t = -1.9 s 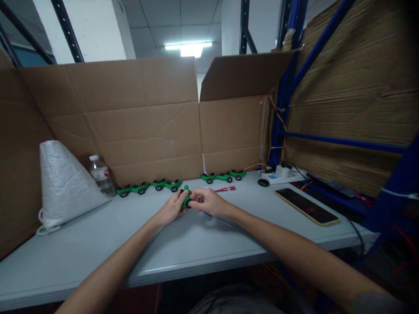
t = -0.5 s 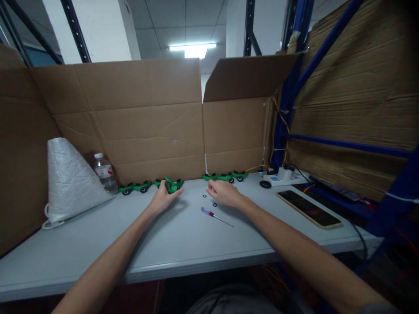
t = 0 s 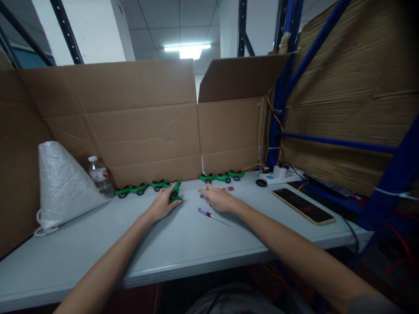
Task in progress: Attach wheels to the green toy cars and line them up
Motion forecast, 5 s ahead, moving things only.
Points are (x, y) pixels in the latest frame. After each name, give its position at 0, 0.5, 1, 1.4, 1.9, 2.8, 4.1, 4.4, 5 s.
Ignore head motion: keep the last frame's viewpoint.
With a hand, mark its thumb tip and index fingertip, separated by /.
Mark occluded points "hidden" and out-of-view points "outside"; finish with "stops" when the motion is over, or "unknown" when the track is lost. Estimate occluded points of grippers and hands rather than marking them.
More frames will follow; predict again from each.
green toy car: (175, 194) (182, 197) (186, 200) (186, 203) (183, 203) (181, 206) (182, 209) (181, 210) (180, 212)
small black wheel: (202, 196) (202, 196) (194, 195) (195, 194) (193, 198) (190, 198) (190, 199) (190, 199) hidden
left hand: (182, 201)/(178, 186) (187, 202)/(187, 195) (184, 206)/(192, 196) (191, 208)/(195, 198) (192, 202)/(191, 203) (189, 198)/(189, 201) (190, 199)/(189, 204) (191, 200)/(189, 205) (189, 201)/(185, 205)
right hand: (207, 197)/(202, 195) (205, 200)/(204, 200) (192, 196)/(195, 195) (192, 195)/(197, 193) (192, 198)/(195, 198) (193, 199)/(190, 199) (192, 198)/(189, 199) (191, 199)/(189, 200) (192, 207)/(189, 205)

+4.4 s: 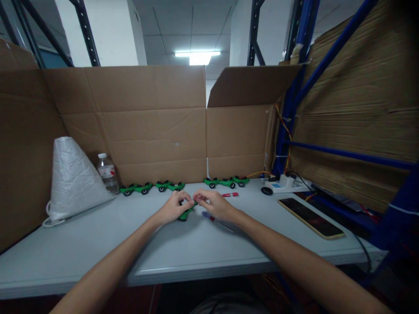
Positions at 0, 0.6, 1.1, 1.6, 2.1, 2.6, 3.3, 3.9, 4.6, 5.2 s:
green toy car: (186, 211) (185, 213) (184, 210) (185, 210) (191, 204) (184, 203) (185, 201) (187, 201) (183, 205) (186, 203)
small black wheel: hidden hidden hidden hidden hidden hidden (204, 203) (201, 199) (200, 192) (197, 196)
left hand: (196, 202)/(194, 207) (194, 203)/(189, 207) (193, 201)/(185, 202) (194, 201)/(189, 197) (189, 194)/(186, 190) (185, 192)/(184, 189) (183, 191)/(179, 193) (185, 192)/(183, 193) (188, 189)/(188, 193) (196, 200)/(197, 198)
right hand: (197, 201)/(194, 202) (196, 210)/(194, 207) (195, 208)/(196, 209) (195, 208)/(195, 207) (201, 197)/(200, 196) (208, 205)/(211, 202) (206, 202)/(201, 202) (204, 201)/(200, 202) (201, 194)/(199, 195) (197, 198)/(198, 196)

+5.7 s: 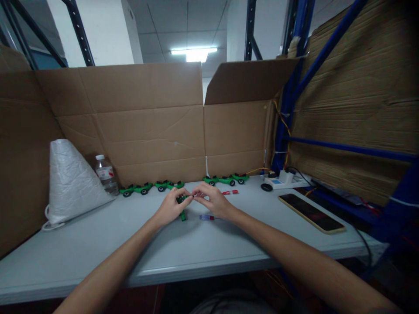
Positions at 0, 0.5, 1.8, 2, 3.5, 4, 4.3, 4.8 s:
green toy car: (183, 205) (183, 207) (184, 209) (184, 209) (190, 198) stops
left hand: (193, 198)/(191, 200) (191, 193)/(189, 198) (190, 192)/(191, 201) (190, 192)/(192, 201) (189, 197)/(186, 186) (189, 203)/(183, 191) (187, 204)/(181, 193) (189, 206)/(182, 196)
right hand: (195, 198)/(193, 197) (195, 198)/(194, 199) (197, 203)/(197, 205) (196, 204)/(198, 206) (201, 195)/(200, 194) (203, 196)/(198, 193) (205, 199)/(195, 187) (204, 194)/(202, 189)

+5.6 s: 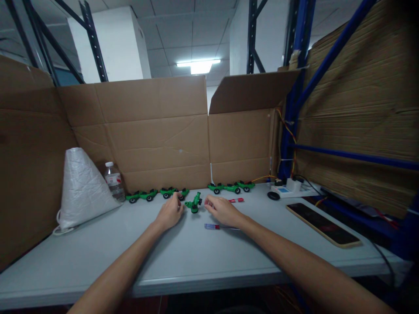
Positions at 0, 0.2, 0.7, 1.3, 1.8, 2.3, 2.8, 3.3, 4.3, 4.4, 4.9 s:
green toy car: (194, 205) (194, 205) (192, 202) (193, 207) (194, 213) (194, 210) (195, 207) (195, 207) (189, 214) (189, 214) (189, 208)
left hand: (184, 205)/(183, 198) (182, 197)/(183, 194) (189, 201)/(188, 198) (188, 198)/(187, 205) (191, 202)/(186, 212) (192, 197)/(193, 202) (194, 197)/(196, 200) (193, 196)/(199, 204) (194, 198)/(195, 215) (194, 198)/(195, 214) (191, 193)/(195, 205)
right hand: (206, 206)/(206, 207) (207, 206)/(206, 205) (207, 210)/(206, 208) (206, 209)/(206, 208) (203, 213)/(201, 208) (201, 208)/(208, 215) (200, 204)/(207, 211) (203, 209)/(208, 210) (194, 225)/(200, 222) (193, 224)/(200, 222) (195, 211)/(201, 213)

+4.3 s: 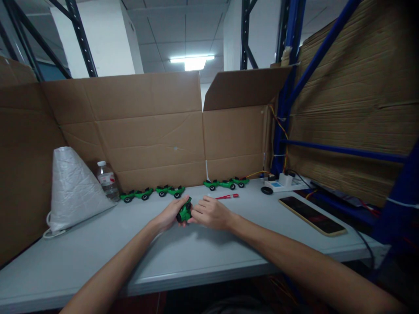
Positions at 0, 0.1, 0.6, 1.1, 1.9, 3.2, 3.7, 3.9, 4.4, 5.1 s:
green toy car: (185, 212) (185, 211) (185, 205) (192, 203) (187, 207) (190, 204) (190, 207) (189, 206) (187, 208) (188, 217)
left hand: (189, 196)/(191, 212) (189, 195)/(191, 211) (187, 191)/(191, 202) (191, 196)/(194, 196) (187, 192)/(189, 204) (189, 196)/(188, 203) (192, 198)/(190, 206) (192, 196)/(193, 203) (192, 195)/(195, 205) (195, 200)/(195, 212)
right hand: (189, 223)/(196, 219) (189, 221)/(196, 219) (191, 209)/(197, 210) (198, 201)/(202, 204) (196, 213)/(197, 210) (196, 208)/(200, 206) (196, 208)/(197, 208) (196, 208)/(198, 208) (194, 210)/(197, 209) (192, 216)/(196, 211)

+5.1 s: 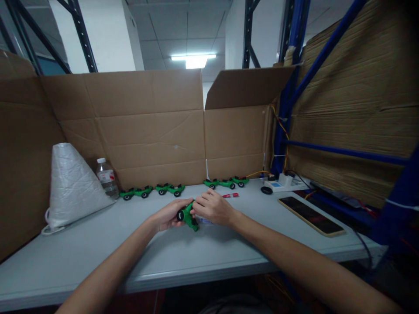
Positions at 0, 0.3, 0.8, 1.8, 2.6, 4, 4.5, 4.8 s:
green toy car: (188, 215) (190, 212) (190, 202) (191, 200) (193, 200) (192, 194) (192, 197) (192, 198)
left hand: (195, 198)/(195, 210) (196, 196)/(196, 205) (193, 195)/(193, 197) (193, 196)/(195, 196) (195, 196)/(196, 195) (194, 202)/(198, 193) (193, 197)/(193, 189) (194, 196)/(194, 192)
right hand: (192, 214)/(196, 209) (194, 207)/(199, 207) (195, 201)/(200, 203) (196, 204)/(204, 206) (199, 198)/(204, 203) (199, 190)/(201, 202) (197, 196)/(203, 200) (197, 195)/(203, 200)

